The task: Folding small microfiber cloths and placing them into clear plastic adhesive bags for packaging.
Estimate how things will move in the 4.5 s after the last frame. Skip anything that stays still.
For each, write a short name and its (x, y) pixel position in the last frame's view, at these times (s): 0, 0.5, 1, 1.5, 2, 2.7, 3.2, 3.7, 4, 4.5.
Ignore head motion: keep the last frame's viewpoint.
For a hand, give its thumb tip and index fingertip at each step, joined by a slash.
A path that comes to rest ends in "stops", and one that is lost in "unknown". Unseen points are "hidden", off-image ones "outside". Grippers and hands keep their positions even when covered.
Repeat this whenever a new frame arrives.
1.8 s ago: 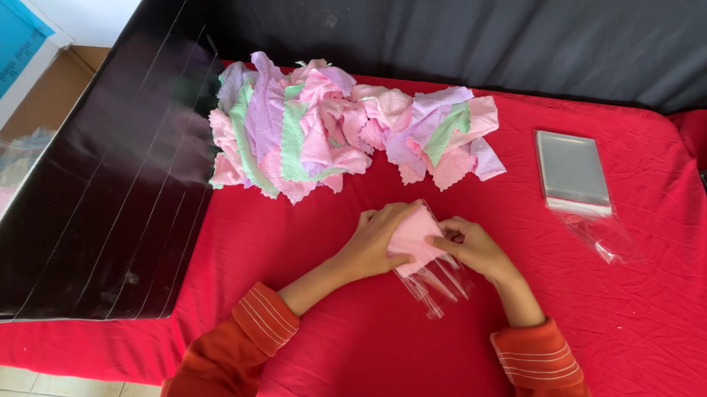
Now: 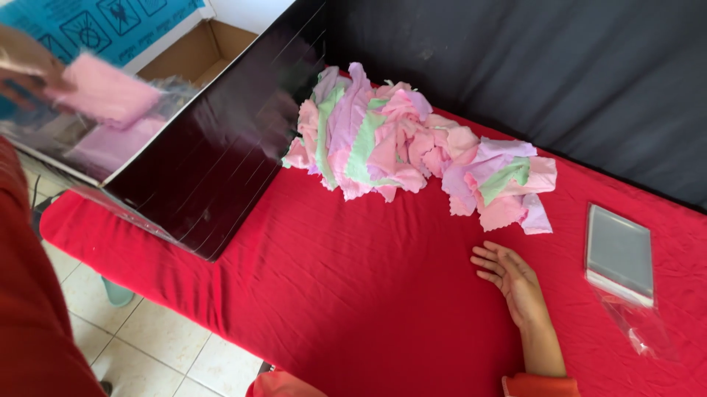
folded pink cloth in clear plastic bag: hidden (90, 96) (109, 99) (128, 102) stops
pink and lilac microfiber cloth: (387, 158) (387, 158) (387, 158) (387, 158) (399, 153) (457, 180) (487, 262) (549, 251) (505, 241) (444, 278)
right hand: (504, 252)/(486, 243) (503, 252)/(485, 243) (501, 255)/(484, 248) (503, 255)/(486, 249) (504, 254)/(489, 248) (463, 207)/(519, 166) (553, 250)/(551, 226) (671, 248)/(654, 234) (602, 314)/(603, 288) (499, 362)/(489, 328)

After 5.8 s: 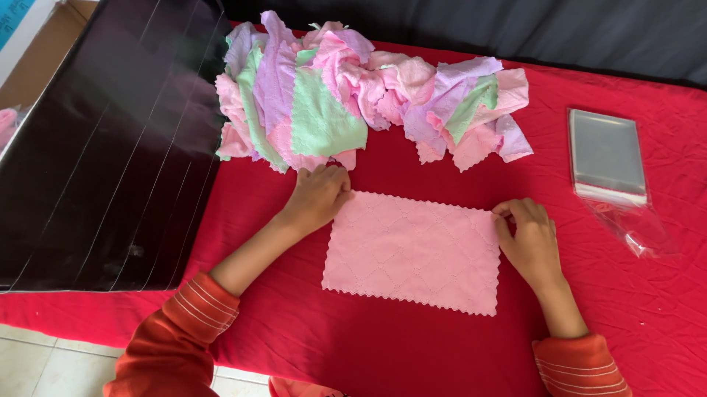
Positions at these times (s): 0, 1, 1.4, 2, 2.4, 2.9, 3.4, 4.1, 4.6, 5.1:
left hand: (346, 195)/(342, 192) (397, 234)/(388, 191) (372, 232)/(355, 195) (386, 316)/(378, 253) (357, 315)/(344, 255) (388, 353)/(387, 290) (403, 295)/(391, 236) (377, 223)/(360, 180) (372, 243)/(353, 197) (397, 280)/(391, 228)
right hand: (499, 220)/(496, 216) (446, 239)/(461, 205) (459, 249)/(481, 218) (436, 305)/(456, 258) (472, 319)/(494, 276) (432, 343)/(446, 297) (445, 281)/(461, 246) (486, 235)/(503, 206) (477, 259)/(503, 229) (444, 288)/(464, 244)

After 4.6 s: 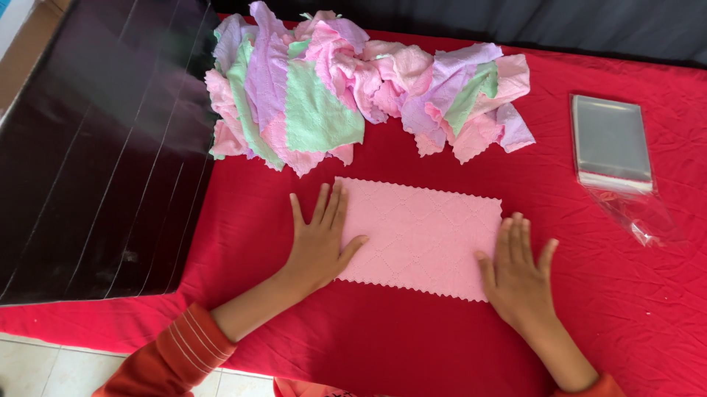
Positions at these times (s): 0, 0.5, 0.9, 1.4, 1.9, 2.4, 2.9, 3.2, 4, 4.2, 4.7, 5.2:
pink and lilac microfiber cloth: (415, 238) (415, 238) (415, 238) (415, 238) (415, 238) (423, 238) (437, 242) (441, 243) (443, 243) (435, 242) stops
left hand: (369, 238)/(348, 191) (396, 274)/(388, 221) (353, 242)/(338, 195) (332, 174)/(324, 170) (330, 181)/(333, 171) (341, 172)/(352, 182) (405, 186)/(406, 180) (425, 192)/(427, 187) (426, 194)/(433, 178) (410, 208)/(429, 189) (375, 230)/(397, 209) (386, 208)/(407, 190)
right hand: (477, 249)/(503, 217) (444, 280)/(463, 235) (482, 292)/(506, 252) (374, 288)/(376, 277) (332, 282)/(314, 270) (379, 276)/(367, 262) (420, 291)/(412, 275) (426, 291)/(416, 277) (411, 294)/(408, 279) (383, 301)/(386, 262) (355, 326)/(363, 263) (373, 295)/(370, 245)

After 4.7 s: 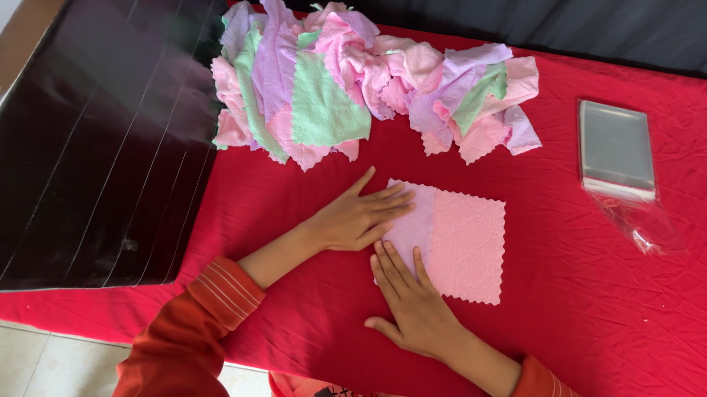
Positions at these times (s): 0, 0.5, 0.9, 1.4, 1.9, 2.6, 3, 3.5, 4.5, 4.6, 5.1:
pink and lilac microfiber cloth: (442, 241) (442, 241) (442, 241) (442, 241) (442, 241) (442, 241) (454, 241) (429, 231) (422, 230) stops
left hand: (388, 224)/(411, 205) (401, 203)/(422, 187) (394, 208)/(413, 194) (416, 225)/(432, 197) (422, 233)/(437, 197) (430, 272)/(438, 221) (420, 221)/(438, 203) (413, 202)/(417, 193) (398, 185)/(402, 174) (397, 186)/(403, 170) (415, 221)/(415, 181)
right hand: (363, 318)/(374, 257) (383, 289)/(383, 239) (377, 304)/(376, 246) (397, 297)/(402, 249) (390, 321)/(404, 266) (505, 288)/(527, 288) (501, 283)/(509, 288) (413, 266)/(410, 258) (397, 278)/(389, 263) (394, 276)/(390, 257) (423, 221)/(434, 186)

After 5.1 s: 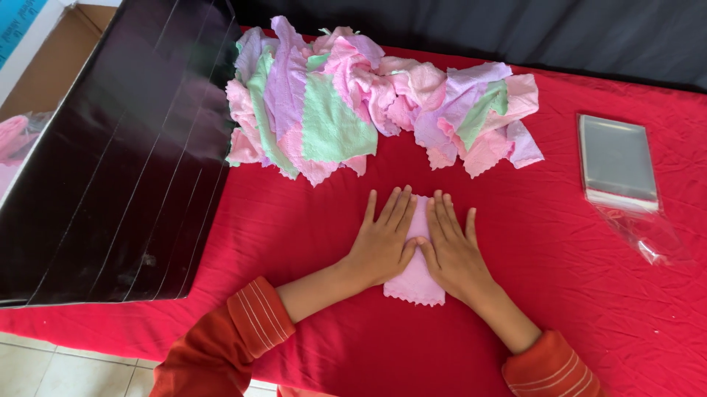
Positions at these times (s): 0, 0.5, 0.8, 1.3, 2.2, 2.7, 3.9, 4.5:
left hand: (415, 237)/(413, 198) (412, 259)/(411, 216) (412, 264)/(408, 218) (409, 287)/(413, 242) (420, 243)/(410, 199) (422, 245)/(411, 198) (431, 222)/(445, 198) (418, 313)/(430, 256)
right hand: (422, 237)/(432, 202) (418, 269)/(428, 229) (425, 280)/(439, 235) (425, 320)/(435, 270) (440, 240)/(449, 207) (435, 248)/(436, 211) (421, 350)/(420, 292) (443, 322)/(432, 286)

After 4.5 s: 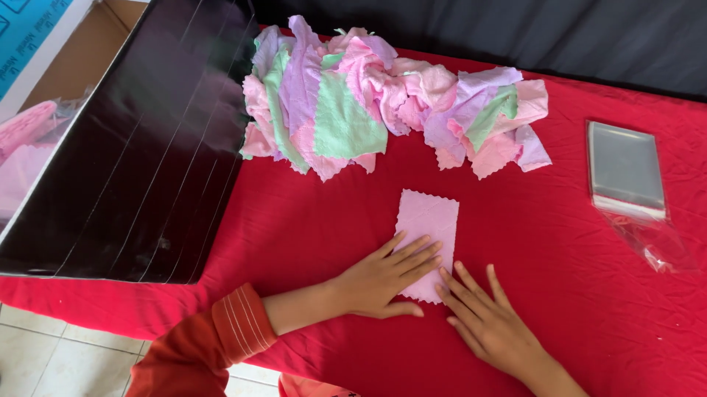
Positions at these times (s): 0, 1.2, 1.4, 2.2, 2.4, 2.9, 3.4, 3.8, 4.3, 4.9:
pink and lilac microfiber cloth: (425, 246) (426, 250) (424, 267) (420, 262) (421, 259) (420, 255) stops
left hand: (424, 312)/(437, 256) (400, 274)/(415, 263) (396, 297)/(406, 290) (395, 251)/(394, 252) (394, 245)/(395, 245) (394, 240)/(389, 233) (428, 285)/(426, 232) (430, 290)/(419, 229) (420, 284)/(407, 225) (421, 298)/(407, 226)
right hand: (448, 322)/(438, 286) (452, 292)/(437, 270) (454, 312)/(439, 293) (451, 263)/(446, 268) (450, 255)/(445, 260) (445, 251)/(449, 246) (420, 283)/(429, 236) (412, 280)/(425, 232) (417, 277)/(437, 229) (405, 299)/(412, 250)

